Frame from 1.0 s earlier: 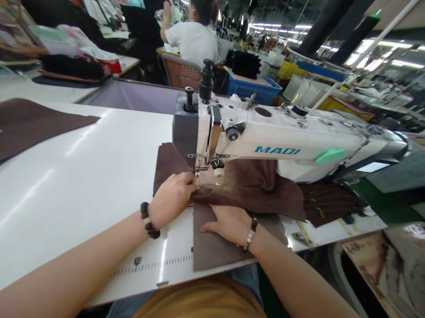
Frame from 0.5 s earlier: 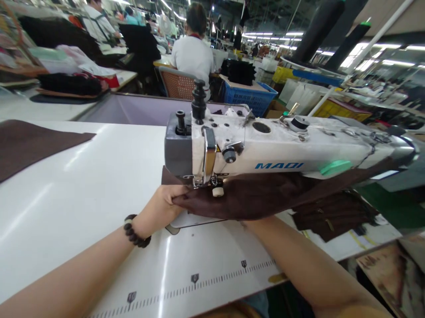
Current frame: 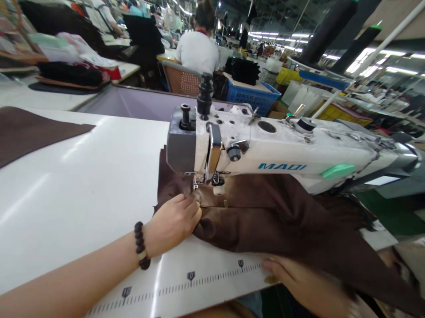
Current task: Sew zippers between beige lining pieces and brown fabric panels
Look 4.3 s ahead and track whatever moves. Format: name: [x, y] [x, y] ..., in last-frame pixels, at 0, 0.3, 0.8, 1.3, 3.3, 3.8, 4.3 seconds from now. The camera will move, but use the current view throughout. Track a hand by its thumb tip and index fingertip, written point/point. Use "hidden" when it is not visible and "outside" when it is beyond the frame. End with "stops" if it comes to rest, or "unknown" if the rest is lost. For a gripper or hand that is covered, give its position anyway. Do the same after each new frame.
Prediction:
brown fabric panel with zipper: [256, 216] [258, 213] [246, 202] [239, 195] stops
left hand: [198, 213]/[196, 217] [190, 233]/[194, 224] [193, 229]/[193, 201] [203, 226]/[194, 200] [200, 223]/[194, 195] stops
right hand: [271, 270]/[263, 255] [212, 230]/[209, 210] [206, 222]/[203, 199] [204, 206]/[201, 194] unknown

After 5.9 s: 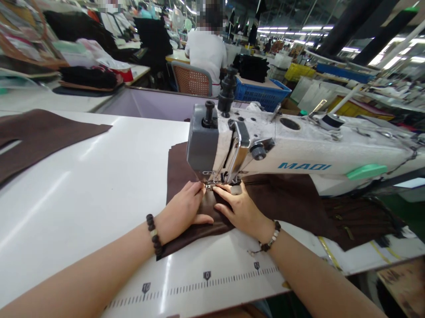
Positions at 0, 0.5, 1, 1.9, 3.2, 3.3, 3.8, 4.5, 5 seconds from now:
brown fabric panel with zipper: [251, 196] [251, 196] [251, 195] [250, 196] [251, 195] [250, 193] [241, 244] [221, 245] [220, 240]
left hand: [213, 222]/[208, 195] [212, 221]/[206, 195] [215, 222]/[209, 197] [212, 221]/[209, 197] [213, 216]/[210, 195] [211, 215]/[211, 195] [202, 210]/[206, 198] [210, 223]/[213, 202] [210, 222]/[214, 201]
right hand: [217, 204]/[213, 189] [216, 204]/[213, 189] [216, 204]/[212, 189] [216, 203]/[212, 188] [216, 199]/[215, 189] [219, 200]/[221, 187] [226, 210]/[220, 201] [218, 220]/[212, 202] [217, 220]/[212, 200]

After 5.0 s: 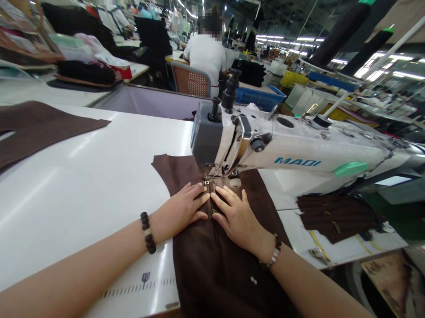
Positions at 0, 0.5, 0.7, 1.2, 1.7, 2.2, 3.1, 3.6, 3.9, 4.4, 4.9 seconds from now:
brown fabric panel with zipper: [218, 233] [218, 231] [218, 233] [224, 247] [228, 263] [226, 259] [242, 238] [237, 237] [228, 251] [220, 262] [220, 251]
left hand: [208, 216]/[212, 196] [206, 212]/[210, 195] [207, 211]/[209, 195] [185, 311]/[214, 261] outside outside [223, 315]/[220, 304] [224, 316]/outside [197, 317]/outside [204, 272]/[213, 239] [216, 279]/[217, 248]
right hand: [215, 214]/[210, 196] [213, 207]/[212, 189] [213, 193]/[212, 181] [226, 239]/[216, 220] outside/[225, 299] outside/[229, 308] outside/[251, 270] outside/[250, 271] outside/[216, 312] [231, 297]/[214, 272] [224, 229]/[215, 211]

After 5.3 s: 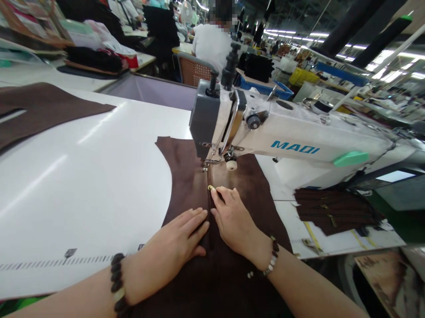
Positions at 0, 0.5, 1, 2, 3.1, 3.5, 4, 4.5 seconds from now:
brown fabric panel with zipper: [212, 226] [210, 214] [209, 206] [211, 191] [210, 174] [210, 174] [209, 173] [217, 178]
left hand: [207, 246]/[208, 224] [202, 223]/[208, 204] [203, 203]/[207, 190] [201, 214]/[208, 205] [202, 186]/[208, 181] [203, 184]/[206, 181] [203, 182]/[205, 181] unknown
right hand: [215, 208]/[210, 190] [212, 188]/[210, 174] [212, 175]/[210, 172] [215, 194]/[210, 179] [218, 175]/[214, 174] [224, 177]/[220, 182] [225, 177]/[219, 182] [204, 218]/[211, 190]

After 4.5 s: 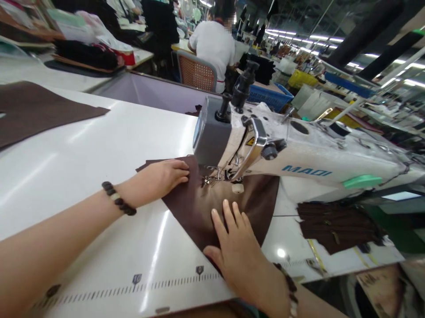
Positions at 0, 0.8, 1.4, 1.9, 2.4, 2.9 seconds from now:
brown fabric panel with zipper: [219, 194] [232, 218] [234, 218] [234, 219] [235, 216] [235, 215]
right hand: [206, 241]/[213, 208] [221, 213]/[222, 193] [211, 203]/[211, 185] [208, 205]/[211, 186] [209, 200]/[210, 184] [210, 197]/[209, 184]

